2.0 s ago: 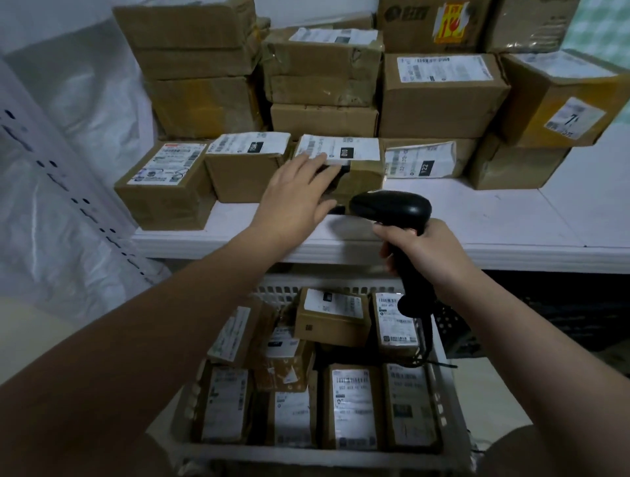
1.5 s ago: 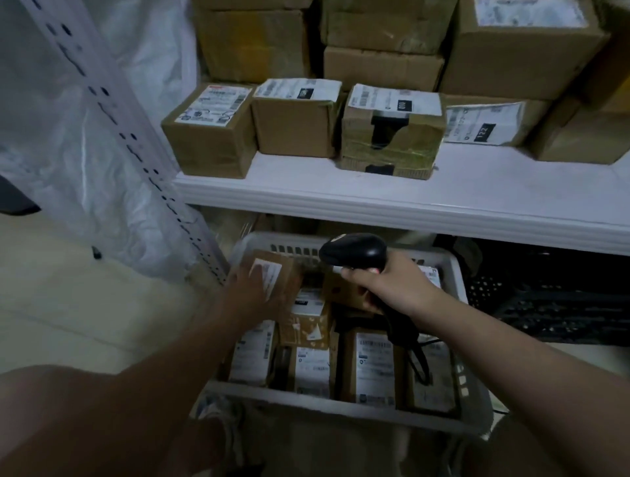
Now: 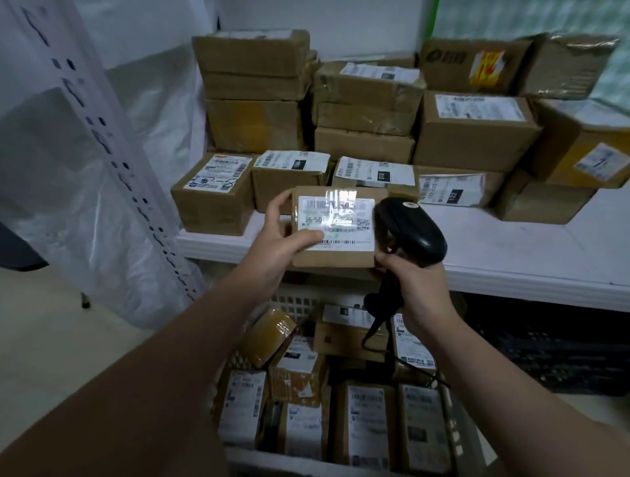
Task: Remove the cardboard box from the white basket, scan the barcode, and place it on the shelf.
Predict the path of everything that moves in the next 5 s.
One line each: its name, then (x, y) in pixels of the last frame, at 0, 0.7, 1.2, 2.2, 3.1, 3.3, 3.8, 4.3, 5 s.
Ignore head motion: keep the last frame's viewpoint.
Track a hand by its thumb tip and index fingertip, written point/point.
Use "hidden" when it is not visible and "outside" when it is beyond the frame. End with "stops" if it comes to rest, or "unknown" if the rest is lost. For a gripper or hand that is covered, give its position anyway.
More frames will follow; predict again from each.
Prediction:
black barcode scanner: (404, 251) (389, 262) (390, 263) (419, 297) (397, 285) (354, 269) (341, 242) (387, 227) (377, 355)
cardboard box labeled J6-S04: (337, 226) (323, 218) (323, 219) (319, 224) (307, 227) (277, 233) (282, 225) (282, 219) (275, 218)
left hand: (321, 235)/(305, 196) (306, 239)/(276, 192) (305, 242)/(278, 194) (303, 250)/(272, 204) (283, 241)/(255, 209) (249, 220)/(233, 217) (275, 223)/(245, 182) (288, 230)/(275, 205) (297, 351)/(291, 336)
right hand: (376, 257)/(382, 239) (364, 261)/(369, 264) (363, 261)/(369, 261) (390, 299)/(402, 305) (363, 292)/(373, 263) (327, 267)/(330, 253) (322, 238)/(321, 230) (362, 223)/(383, 214) (355, 351)/(361, 358)

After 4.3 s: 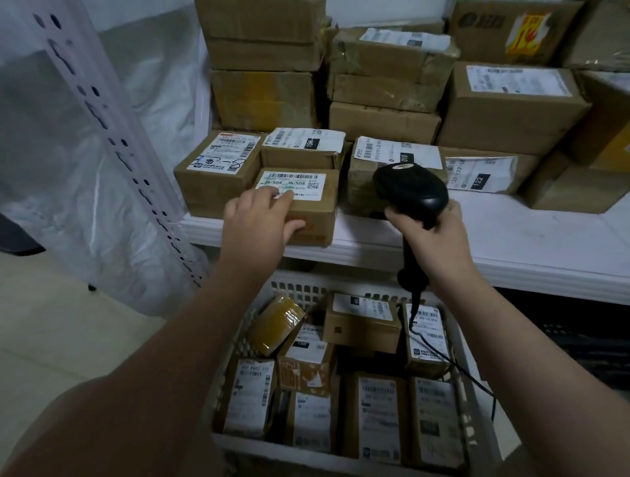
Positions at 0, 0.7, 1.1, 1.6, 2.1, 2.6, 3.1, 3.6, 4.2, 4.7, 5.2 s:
black barcode scanner: (412, 214) (394, 350) (436, 350) (435, 345) (441, 362) (447, 265) (464, 311) (479, 325) (494, 329) (520, 269) (613, 243)
cardboard box labeled 15H: (362, 321) (362, 321) (364, 320) (374, 333) (361, 333) (356, 261) (363, 262) (366, 259) (367, 259) (385, 230) (528, 184)
left hand: (301, 216)/(286, 188) (308, 343)/(302, 327) (338, 302)/(328, 318) (363, 333)/(331, 312) (332, 355)/(322, 314) (339, 294)/(309, 248) (358, 293)/(304, 231) (361, 291)/(309, 232) (363, 293)/(311, 231) (377, 267)/(324, 214) (450, 185)/(428, 158)
right hand: (384, 209)/(408, 200) (371, 345)/(377, 353) (413, 342)/(419, 355) (412, 336)/(415, 347) (406, 349)/(410, 344) (409, 262)/(419, 263) (426, 303)/(450, 334) (440, 327)/(465, 351) (450, 329)/(461, 327) (478, 272)/(482, 256) (547, 228)/(562, 216)

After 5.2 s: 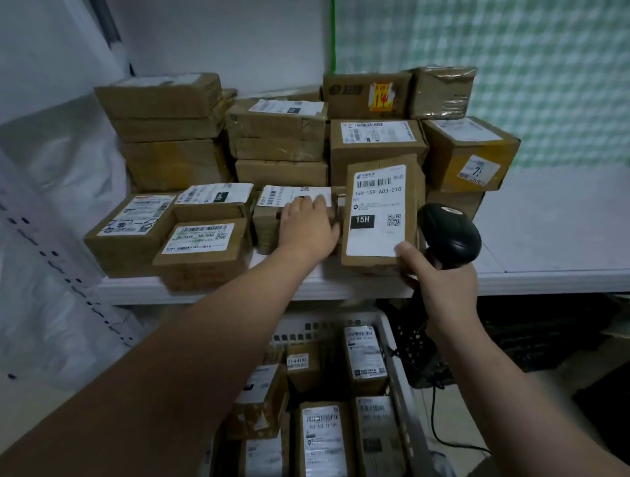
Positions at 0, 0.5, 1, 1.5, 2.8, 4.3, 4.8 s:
black barcode scanner: (443, 251) (466, 247) (458, 244) (403, 251) (368, 383) (353, 362) (305, 302)
black-taped cardboard box labeled 010: (289, 214) (295, 214) (305, 232) (295, 233) (276, 227) stops
cardboard box labeled 15H: (382, 213) (405, 216) (394, 220) (356, 230) (340, 229) stops
cardboard box labeled 502-602: (324, 439) (324, 439) (324, 439) (324, 439) (324, 439) (311, 407) (233, 318)
left hand: (337, 219)/(320, 198) (346, 232)/(329, 202) (304, 245)/(316, 224) (298, 243)/(296, 215) (301, 416)/(301, 388) (308, 396)/(300, 354) (194, 290)/(177, 273)
right hand: (396, 246)/(412, 235) (420, 237)/(447, 225) (419, 235)/(438, 226) (379, 240)/(385, 240) (346, 385)/(352, 387) (330, 362)/(335, 359) (278, 321)/(284, 293)

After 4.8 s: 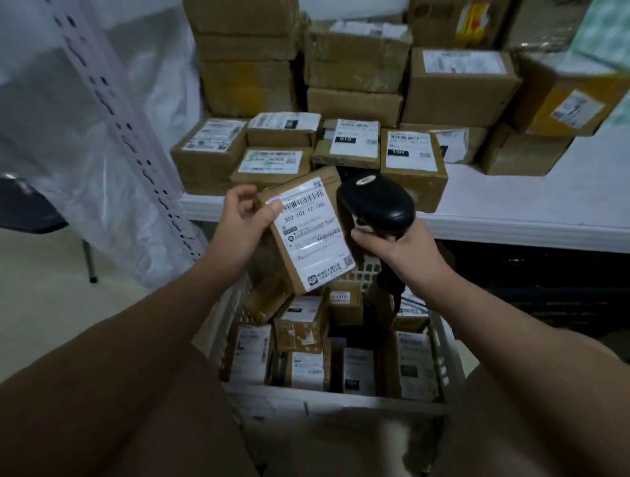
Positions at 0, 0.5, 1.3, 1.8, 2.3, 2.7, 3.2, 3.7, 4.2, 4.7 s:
black barcode scanner: (381, 221) (361, 247) (358, 281) (354, 281) (403, 218) (581, 160) (584, 170) (534, 176) (529, 192) (456, 312)
cardboard box labeled 502-602: (308, 232) (317, 275) (278, 279) (283, 279) (323, 204) (495, 117) (504, 148) (475, 167) stops
left hand: (278, 200)/(261, 185) (311, 273)/(286, 235) (274, 280)/(247, 256) (277, 279)/(252, 254) (285, 193)/(268, 182) (429, 132)/(419, 120) (427, 179)/(420, 160) (462, 190)/(455, 145) (460, 194)/(465, 170) (402, 339)/(400, 314)
right hand: (355, 235)/(360, 212) (340, 259)/(348, 244) (335, 284)/(336, 278) (332, 287)/(330, 275) (374, 233)/(376, 200) (528, 148)/(538, 136) (551, 149)/(555, 150) (508, 181)/(523, 175) (499, 197)/(509, 202) (442, 322)/(452, 322)

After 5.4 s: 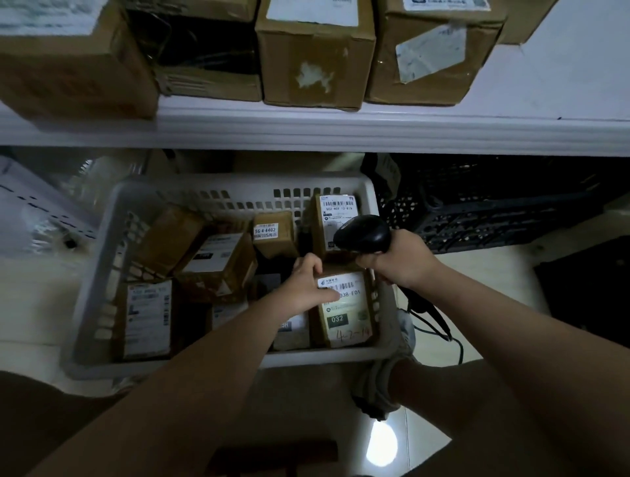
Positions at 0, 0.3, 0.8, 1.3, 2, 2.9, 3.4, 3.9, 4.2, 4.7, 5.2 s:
black barcode scanner: (374, 246) (376, 241) (371, 227) (271, 189) (262, 237) (238, 210) outside outside outside (102, 101) (243, 250)
cardboard box labeled 032: (345, 307) (344, 305) (334, 283) (183, 227) (175, 231) (161, 213) outside outside outside outside outside
left hand: (338, 292)/(323, 273) (339, 298)/(334, 268) (328, 275)/(300, 238) (142, 209)/(154, 213) (141, 232)/(125, 215) (74, 192)/(76, 192) outside outside outside outside (201, 283)/(171, 250)
right hand: (359, 258)/(369, 259) (358, 252)/(365, 252) (348, 238)/(357, 238) (215, 196)/(233, 191) (219, 249)/(228, 245) (188, 223)/(196, 203) outside outside outside (40, 126)/(66, 122) (216, 254)/(224, 264)

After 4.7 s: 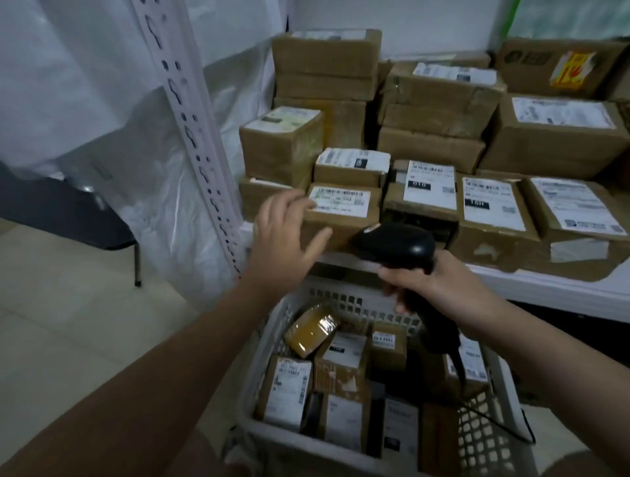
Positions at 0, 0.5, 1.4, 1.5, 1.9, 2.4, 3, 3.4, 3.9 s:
black barcode scanner: (408, 268) (413, 358) (445, 357) (445, 357) (460, 353) (449, 364) (443, 376) (443, 379) (470, 330)
scuffed cardboard box labeled 15H: (342, 362) (342, 362) (375, 339) (373, 333) (384, 310) (350, 337) (329, 325) (330, 326) (360, 264)
left hand: (329, 226)/(315, 202) (353, 376)/(328, 340) (398, 369)/(351, 323) (397, 373)/(347, 320) (382, 323)/(350, 296) (354, 364)/(347, 343) (334, 348)/(331, 334) (337, 348)/(332, 330) (335, 278)/(332, 263)
right hand: (378, 274)/(378, 271) (390, 356)/(396, 366) (414, 341)/(414, 337) (412, 346)/(412, 334) (419, 348)/(419, 329) (421, 358)/(429, 370) (416, 376)/(417, 379) (415, 378)/(414, 378) (435, 344)/(440, 309)

